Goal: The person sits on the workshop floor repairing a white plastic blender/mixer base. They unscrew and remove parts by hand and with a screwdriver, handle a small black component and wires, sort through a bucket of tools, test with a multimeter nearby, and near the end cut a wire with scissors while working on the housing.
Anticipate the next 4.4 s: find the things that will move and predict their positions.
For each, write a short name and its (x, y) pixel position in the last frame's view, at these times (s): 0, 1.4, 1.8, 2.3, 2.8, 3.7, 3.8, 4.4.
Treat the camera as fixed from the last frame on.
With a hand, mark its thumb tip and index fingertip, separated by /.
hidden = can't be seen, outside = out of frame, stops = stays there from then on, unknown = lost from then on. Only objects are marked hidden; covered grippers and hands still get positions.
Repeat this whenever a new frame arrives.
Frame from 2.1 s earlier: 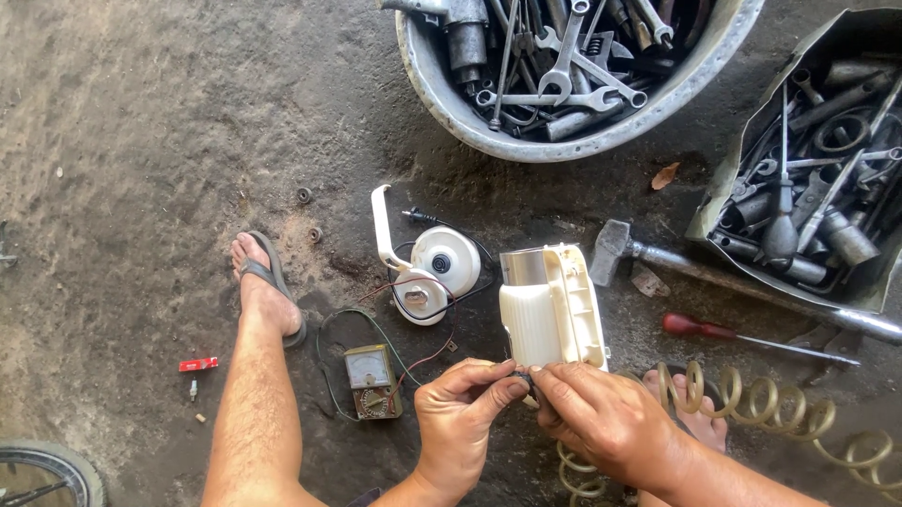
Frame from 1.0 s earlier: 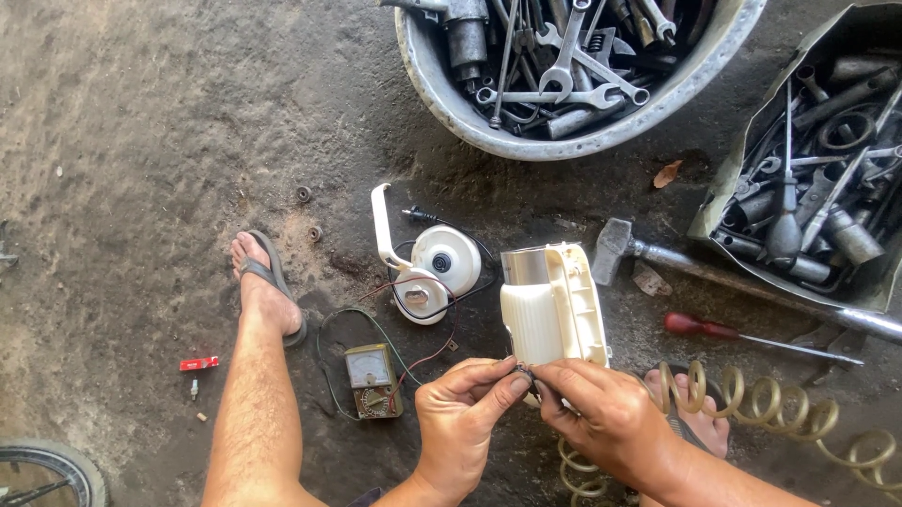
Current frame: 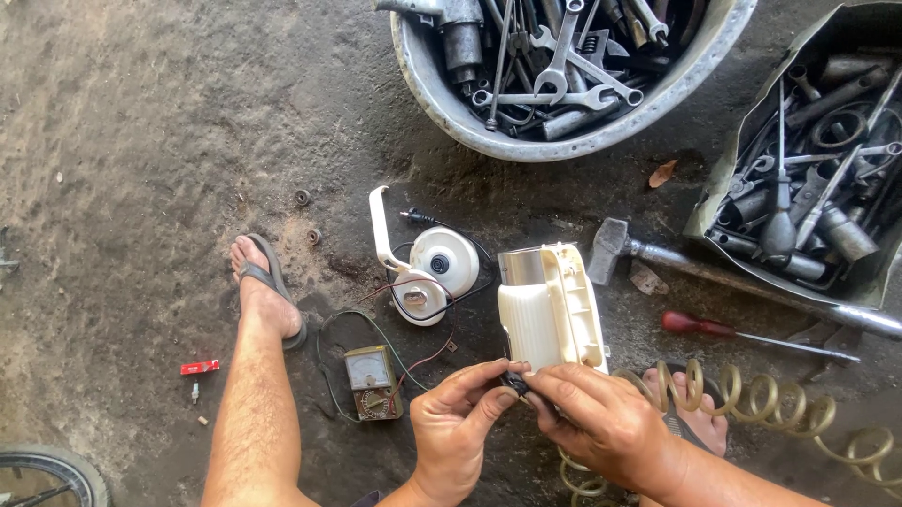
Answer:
small black switch with wires: (516, 382) (527, 387) (517, 395) (521, 399) (520, 400) (523, 393) (523, 389) (524, 396)
left hand: (509, 395)/(506, 366) (517, 396)/(520, 377) (523, 403)/(512, 380) (522, 409)/(513, 387) (523, 407)/(511, 389) (502, 385)/(520, 381) (505, 392)/(518, 377) (500, 382)/(523, 385)
right hand: (538, 402)/(534, 374) (548, 391)/(541, 376) (545, 398)/(540, 375) (549, 411)/(548, 397) (550, 408)/(552, 398) (550, 388)/(541, 378) stops

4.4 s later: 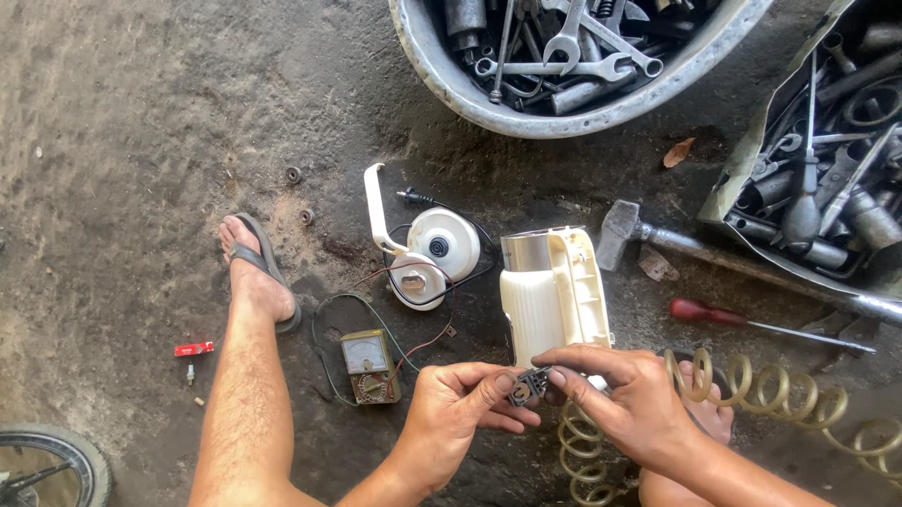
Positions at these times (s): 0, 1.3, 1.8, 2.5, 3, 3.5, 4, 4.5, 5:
small black switch with wires: (528, 386) (536, 394) (541, 400) (543, 400) (541, 393) (539, 397) (537, 396) (537, 391) (540, 389)
left hand: (504, 373)/(527, 374) (518, 389)/(539, 378) (528, 403)/(538, 387) (527, 402)/(541, 387) (525, 405)/(531, 382) (518, 399)/(524, 385) (523, 400)/(529, 388) (528, 404)/(526, 388) (533, 400)/(529, 383)
right hand: (558, 379)/(544, 359) (555, 373)/(544, 360) (554, 370)/(546, 369) (555, 368)/(547, 369) (557, 369)/(547, 371) (563, 390)/(544, 375) (545, 407)/(541, 378) (546, 402)/(544, 376) (548, 398)/(544, 374)

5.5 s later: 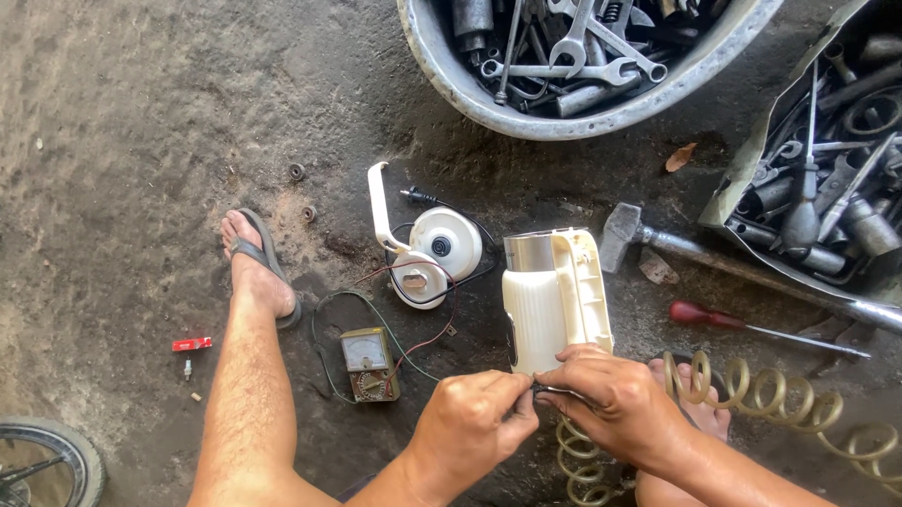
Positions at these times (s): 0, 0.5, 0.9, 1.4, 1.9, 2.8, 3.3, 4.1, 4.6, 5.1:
small black switch with wires: (540, 387) (545, 379) (547, 381) (549, 378) (553, 383) (550, 382) (535, 362) (518, 329) (525, 323) (531, 318)
white plastic appliance body with steel rim: (557, 307) (557, 307) (557, 307) (557, 307) (557, 307) (557, 307) (557, 307) (573, 307) (586, 316) (586, 316)
left hand: (530, 396)/(528, 390) (532, 384)/(532, 367) (519, 388)/(530, 371) (528, 393)/(530, 370) (533, 404)/(528, 381) (532, 398)/(534, 372) (526, 377)/(524, 353) (520, 341)/(524, 312) (524, 335)/(530, 304) (529, 331)/(535, 298)
right hand: (551, 402)/(546, 379) (556, 388)/(549, 365) (570, 390)/(560, 363) (566, 394)/(558, 357) (571, 393)/(560, 361) (572, 393)/(564, 368) (562, 379)/(553, 342) (621, 329)/(619, 307) (795, 264)/(806, 238) outside

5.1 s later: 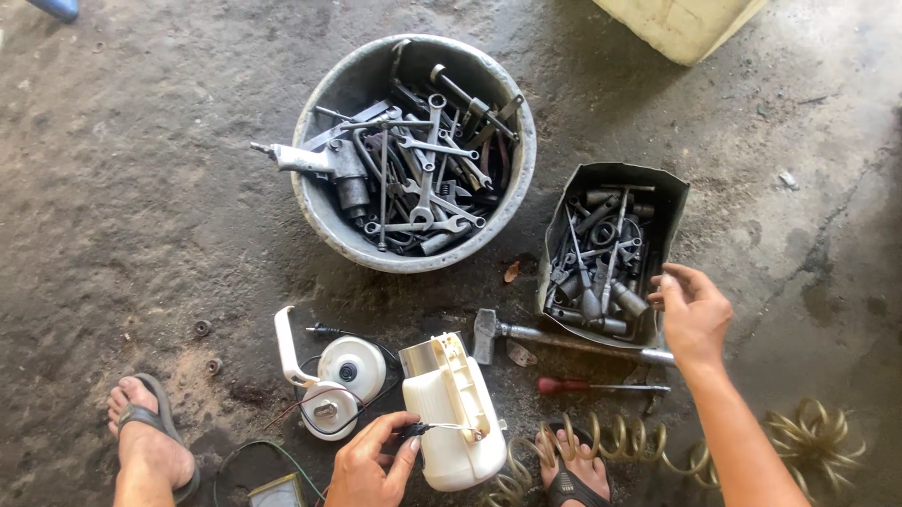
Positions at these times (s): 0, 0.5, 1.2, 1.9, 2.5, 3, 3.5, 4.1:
small black switch with wires: (413, 430) (414, 430) (423, 428) (434, 420) (433, 412) (433, 411) (426, 404) hidden
left hand: (414, 442)/(414, 411) (420, 442)/(418, 413) (418, 438)/(417, 420) (419, 420)/(431, 411) (419, 416)/(431, 406) (426, 420)/(428, 401) (434, 425)/(425, 394) (431, 417)/(433, 403)
right hand: (667, 278)/(664, 267) (636, 271)/(635, 259) (718, 276)/(718, 265) (706, 271)/(705, 260) (649, 286)/(648, 276) (544, 356)/(548, 349) (564, 250)/(567, 236) (416, 210)/(444, 167)

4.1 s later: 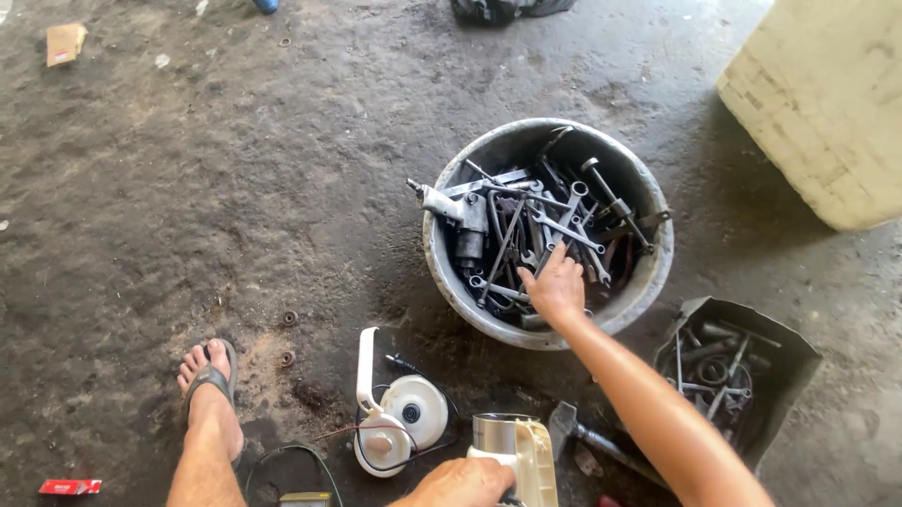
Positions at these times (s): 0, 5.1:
right hand: (518, 273)/(560, 243) (594, 230)/(617, 212)

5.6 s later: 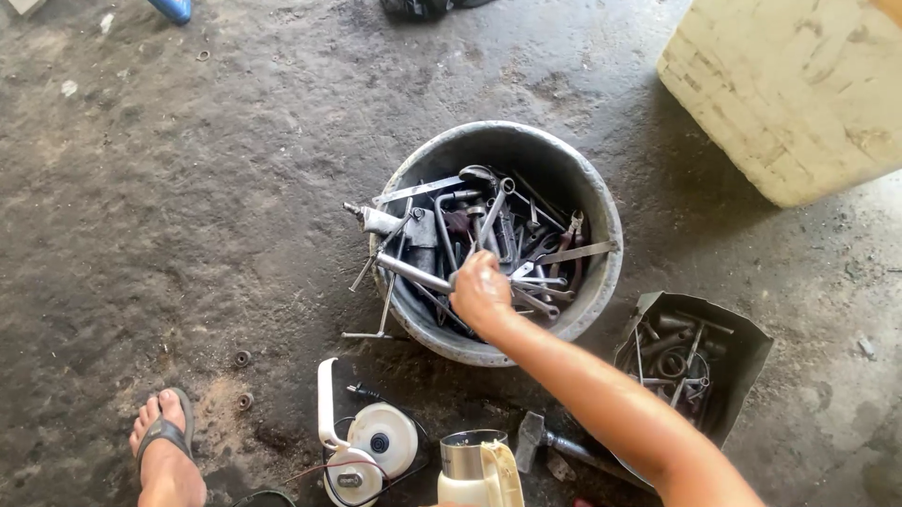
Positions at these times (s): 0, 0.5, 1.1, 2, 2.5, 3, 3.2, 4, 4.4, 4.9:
round metal basin of tools: (498, 244) (498, 244) (498, 244) (498, 244) (498, 244) (502, 277) stops
large combination wrench: (492, 217) (492, 251) (492, 251) (492, 251) (492, 251) (492, 251) (492, 251) (525, 266) (518, 269) (518, 269)
black C-clamp: hidden (515, 260) (515, 260) (515, 260) (515, 260) (515, 260) (515, 260) (522, 242) (527, 252) (527, 252)
right hand: (455, 293)/(485, 262) (552, 318)/(552, 296) (633, 428)/(694, 384) (659, 379)/(678, 355) (563, 366)/(559, 338) (486, 392)/(502, 390) (522, 303)/(521, 304) (477, 308)/(468, 268) (561, 346)/(545, 308) (563, 327)/(547, 315)

